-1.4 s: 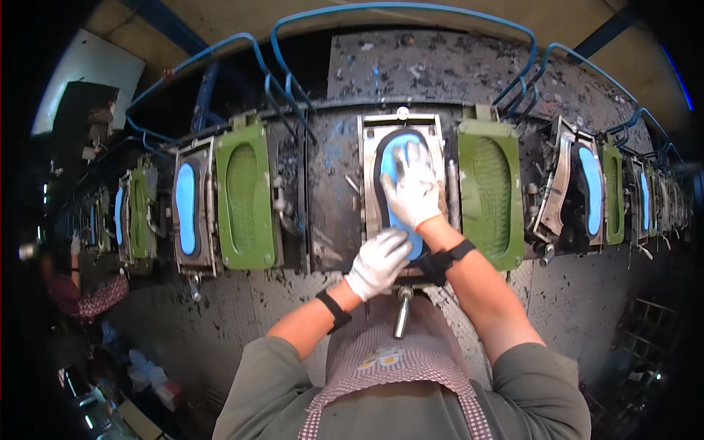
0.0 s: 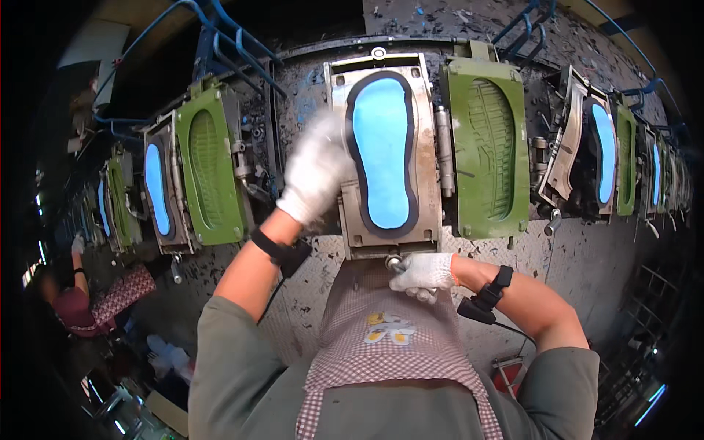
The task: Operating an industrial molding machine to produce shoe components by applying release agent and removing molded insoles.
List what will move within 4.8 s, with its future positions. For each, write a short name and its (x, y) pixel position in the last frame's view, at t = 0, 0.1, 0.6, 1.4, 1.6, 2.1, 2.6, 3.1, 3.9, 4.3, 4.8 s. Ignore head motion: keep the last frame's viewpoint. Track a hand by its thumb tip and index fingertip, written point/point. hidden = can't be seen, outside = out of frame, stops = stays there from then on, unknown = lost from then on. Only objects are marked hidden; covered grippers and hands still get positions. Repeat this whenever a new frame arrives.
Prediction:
metal mold clamp handle: (403, 269) (398, 273) (407, 283) stops
metal mold clamp handle: (552, 224) (552, 224) (552, 224) (552, 224) (552, 224) (552, 224) (552, 224) (552, 224) (593, 235) (604, 237) (602, 232)
hinged metal mold frame half: (563, 143) (563, 143) (563, 143) (563, 143) (563, 143) (560, 132) (564, 142) (578, 150) stops
left hand: (369, 192)/(373, 152) (299, 135)/(305, 130) (292, 192)/(294, 185) (380, 100)/(375, 91) (390, 107)/(379, 91) (537, 179)/(521, 156) (560, 178)/(537, 171) (584, 203)/(590, 189) (582, 210)/(595, 185) (529, 110)/(512, 102) (577, 181)/(574, 172)
right hand: (394, 287)/(410, 292) (393, 283)/(406, 292) (402, 205)/(407, 203) (511, 258)/(509, 257) (573, 170)/(572, 160) (575, 120)/(574, 114) (593, 136)/(596, 119) (576, 117)/(576, 104) (575, 238)/(574, 244) (604, 244)/(592, 244) (612, 225)/(603, 224)

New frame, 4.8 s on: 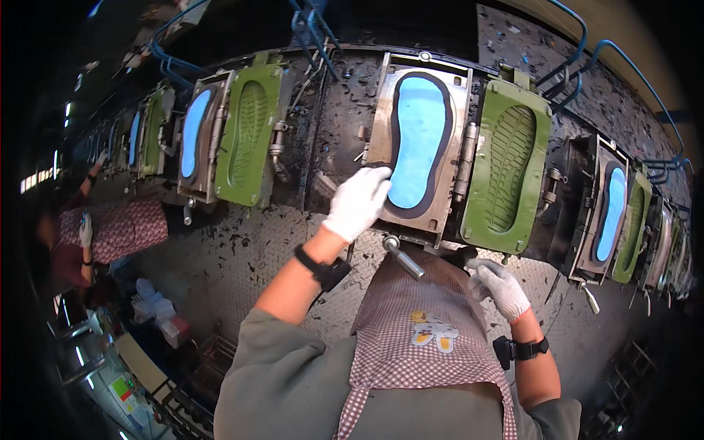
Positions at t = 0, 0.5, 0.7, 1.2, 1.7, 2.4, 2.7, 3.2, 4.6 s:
left hand: (381, 180)/(382, 170) (385, 183)/(380, 175) (378, 188)/(375, 182) (360, 189)/(359, 183) (368, 188)/(363, 180) (308, 250)/(301, 241) (418, 101)/(407, 86) (418, 85)/(405, 75) (451, 134)/(436, 111)
right hand: (481, 269)/(470, 266) (509, 268)/(495, 264) (535, 266)/(519, 260) (577, 273)/(562, 265) (601, 279)/(588, 272) (612, 259)/(597, 251) (623, 262)/(609, 254) (619, 264)/(605, 257) (473, 93)/(469, 101)

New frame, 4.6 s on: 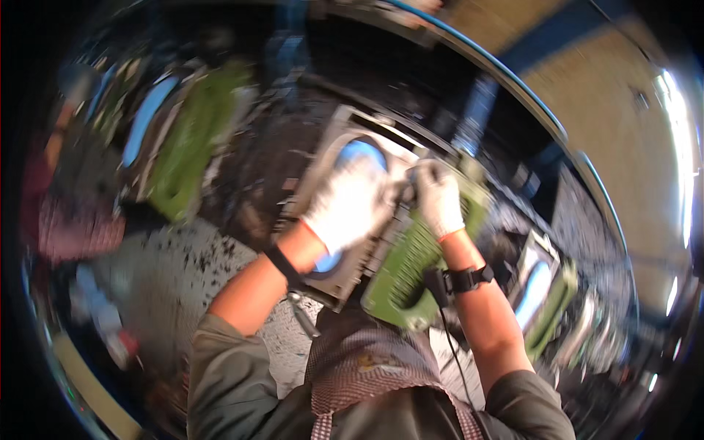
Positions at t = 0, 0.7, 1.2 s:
left hand: (381, 208)/(373, 179) (494, 328)/(512, 318) (494, 322)/(505, 313)
right hand: (418, 169)/(411, 176) (450, 407)/(450, 403) (465, 400)/(462, 397)

